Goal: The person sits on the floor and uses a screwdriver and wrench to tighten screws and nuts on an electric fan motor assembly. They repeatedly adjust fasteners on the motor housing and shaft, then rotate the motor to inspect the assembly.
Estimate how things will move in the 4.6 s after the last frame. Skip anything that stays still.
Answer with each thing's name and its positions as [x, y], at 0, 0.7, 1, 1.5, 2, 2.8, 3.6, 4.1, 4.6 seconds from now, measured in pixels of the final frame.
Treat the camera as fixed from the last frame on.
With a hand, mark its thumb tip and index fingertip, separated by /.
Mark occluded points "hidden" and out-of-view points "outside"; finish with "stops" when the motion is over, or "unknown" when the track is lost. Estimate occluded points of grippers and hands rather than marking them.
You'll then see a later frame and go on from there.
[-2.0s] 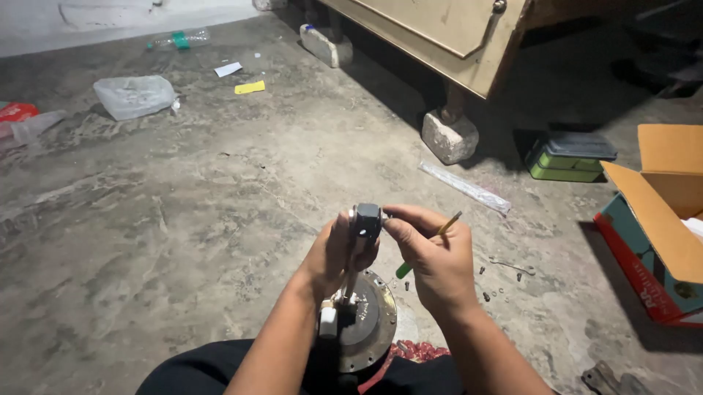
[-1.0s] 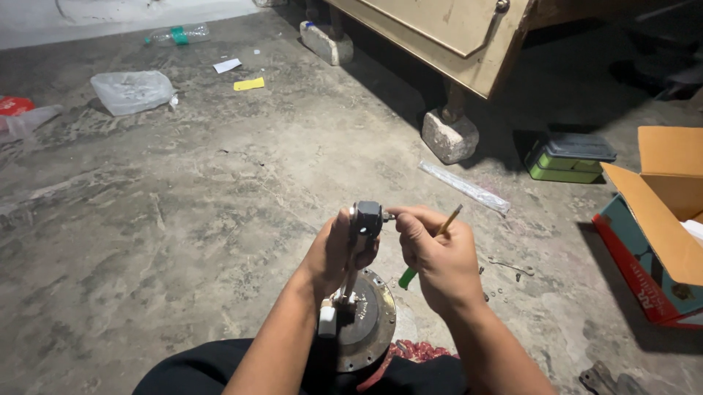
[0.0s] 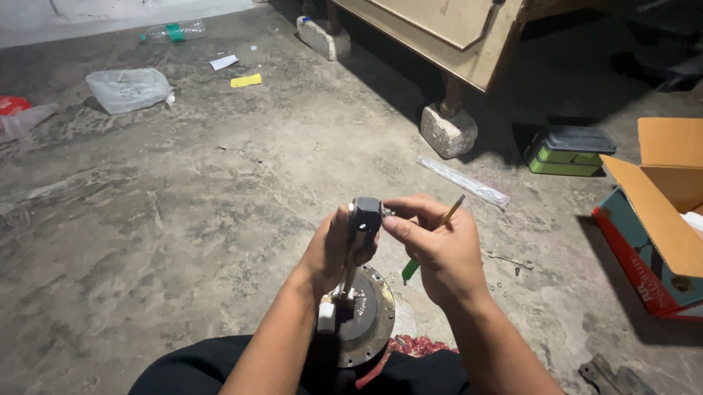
green-handled screwdriver: [427, 246] [429, 240] [442, 234] [442, 226] [430, 235] [426, 238] [439, 231] [426, 234] [443, 229]
right hand: [388, 223]/[384, 209] [388, 227]/[386, 212] [384, 228]/[386, 207] [384, 225]/[382, 209] [387, 216]/[381, 220] [394, 203]/[389, 228] [395, 232]/[389, 212] [389, 211]/[384, 222] [389, 230]/[384, 208]

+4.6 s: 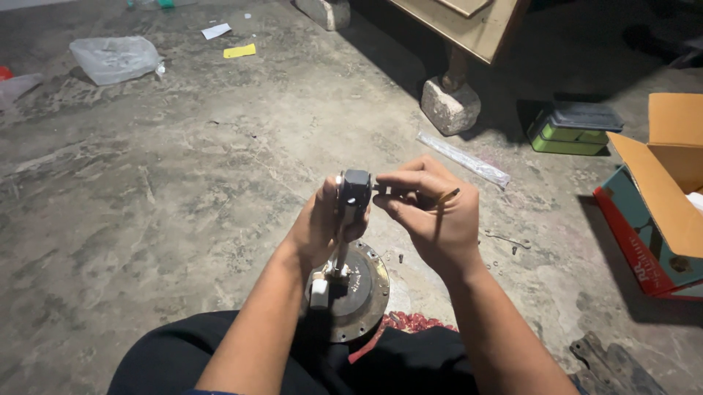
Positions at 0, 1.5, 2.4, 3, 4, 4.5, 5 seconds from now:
green-handled screwdriver: [442, 202] [431, 207] [383, 248] [441, 206] [414, 215] [429, 208] [423, 211]
small steel hex nut: [382, 190] [385, 187] [401, 182] [409, 179] [382, 185] stops
right hand: [384, 203]/[379, 179] [383, 196]/[380, 184] [384, 272]/[380, 264] [415, 184]/[412, 173] [381, 196]/[390, 178] [385, 196]/[384, 184] [389, 199]/[383, 191]

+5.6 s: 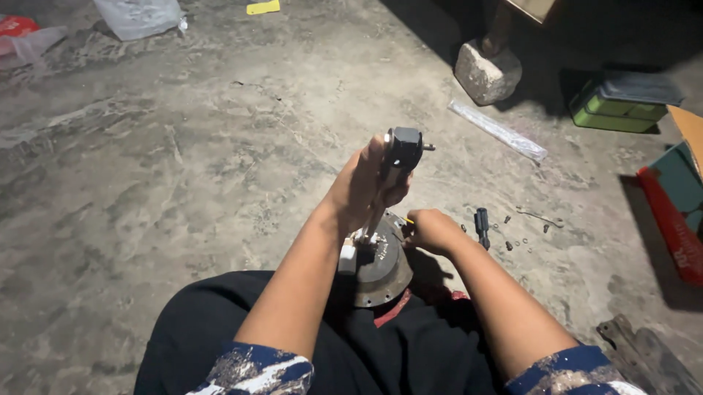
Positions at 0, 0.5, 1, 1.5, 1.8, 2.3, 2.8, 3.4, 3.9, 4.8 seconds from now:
green-handled screwdriver: [410, 222] [455, 191] [482, 176] [485, 169] [481, 172] [478, 176] [478, 187] [478, 186] [474, 192] [471, 190]
right hand: [408, 245]/[414, 229] [430, 160]/[427, 150] [433, 161]/[438, 140] [432, 152]/[434, 146] [430, 158]/[437, 141] [474, 153]/[434, 155] [487, 148]/[440, 161] [470, 157]/[440, 155] [450, 168]/[432, 158] [435, 187]/[426, 168]

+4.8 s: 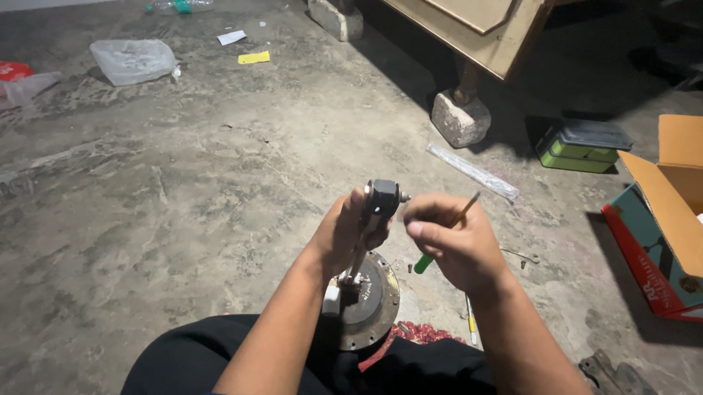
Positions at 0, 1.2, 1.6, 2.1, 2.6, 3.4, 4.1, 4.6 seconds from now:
fan motor assembly with downrod: [360, 291] [363, 291] [365, 290] [366, 289] [365, 291] [376, 292] [384, 269] [374, 294]
green-handled screwdriver: [444, 236] [444, 232] [451, 209] [455, 230] [437, 215] [490, 318] stops
small steel wrench: [518, 253] [518, 253] [518, 253] [518, 253] [518, 253] [518, 253] [519, 238] [517, 201]
small steel hex nut: [404, 197] [405, 199] [409, 201] [404, 197] [402, 197] [383, 197] [391, 189] [403, 193]
left hand: [349, 190]/[385, 217] [351, 191]/[389, 214] [356, 197]/[393, 217] [349, 192]/[393, 207] [351, 187]/[381, 215] [334, 186]/[380, 223] [340, 181]/[387, 218] [350, 185]/[389, 221]
right hand: [411, 233]/[402, 216] [413, 217]/[408, 193] [414, 200]/[406, 201] [406, 206]/[408, 190] [404, 194]/[398, 212] [517, 265]/[521, 264] [517, 258]/[515, 255] [480, 207]/[483, 192]

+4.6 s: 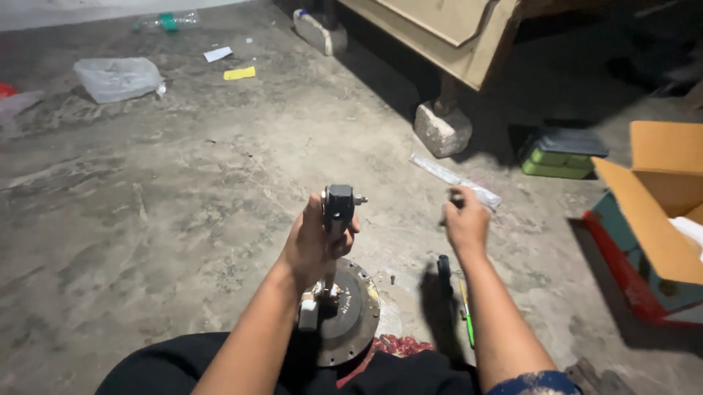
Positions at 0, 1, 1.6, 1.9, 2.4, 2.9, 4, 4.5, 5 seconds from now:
small steel wrench: [454, 201] [322, 377] [353, 227] [334, 252] [313, 253] [340, 227] [367, 192] [349, 180] [331, 234]
left hand: [305, 197]/[351, 228] [304, 197]/[345, 219] [305, 198]/[347, 218] [305, 201]/[346, 223] [308, 202]/[350, 228] [305, 198]/[345, 208] [318, 192]/[349, 225] [321, 196]/[348, 231] [306, 194]/[341, 229]
right hand: [451, 205]/[454, 190] [401, 251]/[398, 234] [412, 232]/[410, 210] [387, 244]/[383, 223] [373, 253]/[368, 229] [355, 247]/[356, 219] [375, 198]/[367, 173] [359, 179]/[346, 153] [356, 251]/[349, 224]

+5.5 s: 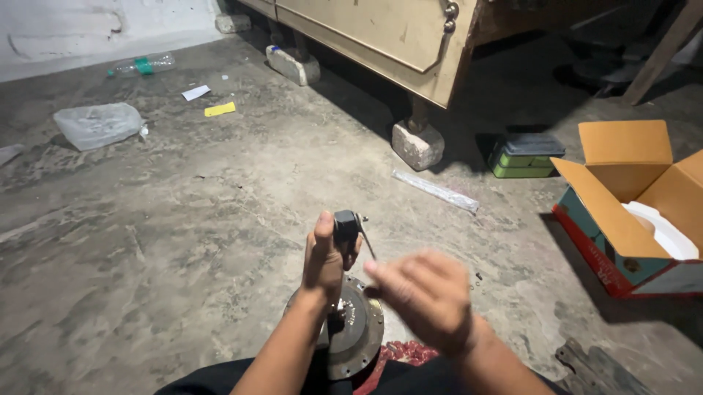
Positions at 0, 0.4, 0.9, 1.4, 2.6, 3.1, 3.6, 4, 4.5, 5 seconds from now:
small steel wrench: [370, 249] [356, 188] [363, 254] [381, 246] [356, 272] [356, 196] [356, 226] [371, 248] [375, 235] [373, 255]
small steel hex nut: [359, 219] [362, 220] [355, 224] [360, 223] [348, 221] [351, 222] [357, 229] [348, 237] [354, 230] [339, 229]
left hand: [322, 212]/[352, 247] [325, 210]/[352, 238] [314, 215]/[347, 249] [324, 212]/[351, 246] [303, 214]/[341, 237] [316, 215]/[350, 249] [316, 224]/[350, 251] [307, 224]/[342, 242] [311, 221]/[346, 232] [303, 224]/[336, 235]
right hand: [372, 280]/[372, 258] [350, 150]/[341, 158] [361, 276]/[364, 278] [375, 258]/[404, 262] [348, 309]/[372, 314] [358, 168]/[379, 189] [353, 206]/[348, 227] [394, 242]/[386, 258] [389, 229]/[381, 230] [378, 249]/[373, 248]

